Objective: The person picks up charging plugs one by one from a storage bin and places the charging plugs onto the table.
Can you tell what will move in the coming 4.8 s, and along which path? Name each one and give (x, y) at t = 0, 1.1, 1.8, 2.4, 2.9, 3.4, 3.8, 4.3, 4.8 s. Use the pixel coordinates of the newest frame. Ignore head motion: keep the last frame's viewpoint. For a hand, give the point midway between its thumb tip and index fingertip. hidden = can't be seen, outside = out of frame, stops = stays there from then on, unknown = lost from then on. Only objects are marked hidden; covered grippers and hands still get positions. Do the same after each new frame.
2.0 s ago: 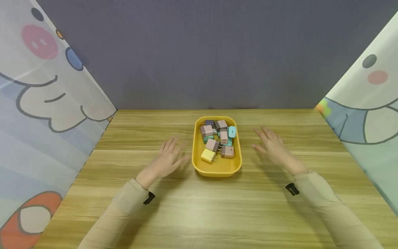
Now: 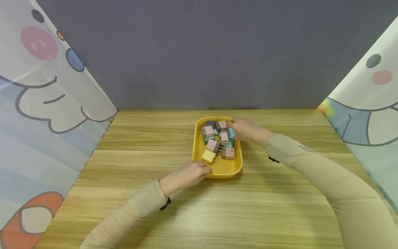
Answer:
light blue charging plug: (231, 133) hidden (229, 134) (230, 131) (232, 126) (240, 122) (246, 122) (247, 126) (245, 129)
right hand: (231, 134) (229, 137) (230, 136) (230, 132) (233, 127) (242, 122) (248, 123) (249, 126) (248, 129)

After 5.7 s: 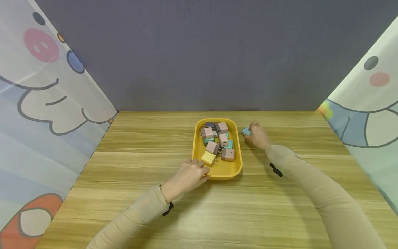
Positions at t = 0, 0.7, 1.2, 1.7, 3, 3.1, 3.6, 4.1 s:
right hand: (250, 134) (250, 135) (247, 130) (243, 127) (219, 134) stops

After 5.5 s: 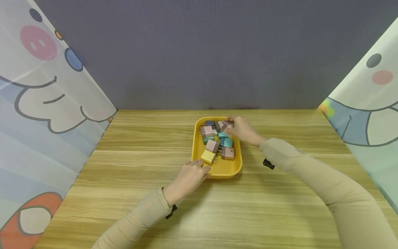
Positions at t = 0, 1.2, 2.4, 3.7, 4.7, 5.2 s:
pink and gray charging plug: (228, 127) (248, 124) (263, 126) (263, 132) stops
right hand: (227, 126) (251, 119) (268, 121) (268, 127) stops

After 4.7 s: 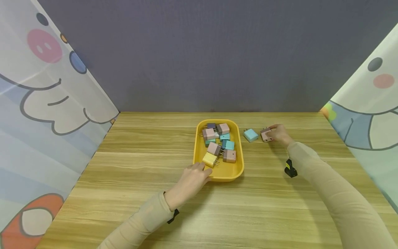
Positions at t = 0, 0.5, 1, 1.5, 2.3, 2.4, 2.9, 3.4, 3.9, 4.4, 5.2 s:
right hand: (271, 131) (273, 131) (274, 131) (273, 130) (261, 128) (260, 128) (253, 125) (245, 121) (232, 122) (225, 125) (221, 126)

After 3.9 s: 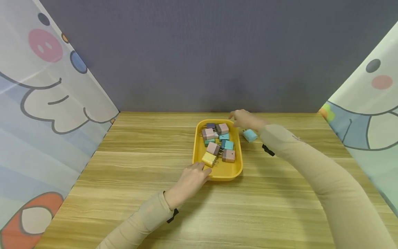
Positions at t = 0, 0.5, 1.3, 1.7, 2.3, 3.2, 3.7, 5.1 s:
pink and gray charging plug: (223, 129) (223, 129) (223, 129) (221, 129) (220, 129) (221, 129) (222, 129) (234, 130)
right hand: (231, 122) (224, 125) (221, 126) (220, 127) (221, 131) (222, 134) (223, 133) (235, 130)

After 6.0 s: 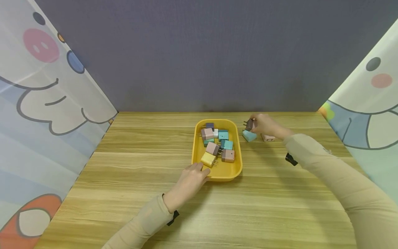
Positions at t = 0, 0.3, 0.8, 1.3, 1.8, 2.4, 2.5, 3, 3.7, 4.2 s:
pink and gray charging plug: (250, 124) (256, 125) (263, 124) (271, 125) (277, 126) (281, 128) (282, 128) (282, 130) (283, 133) (283, 134)
right hand: (252, 125) (260, 124) (267, 124) (274, 126) (280, 127) (285, 131) (286, 131) (287, 133) stops

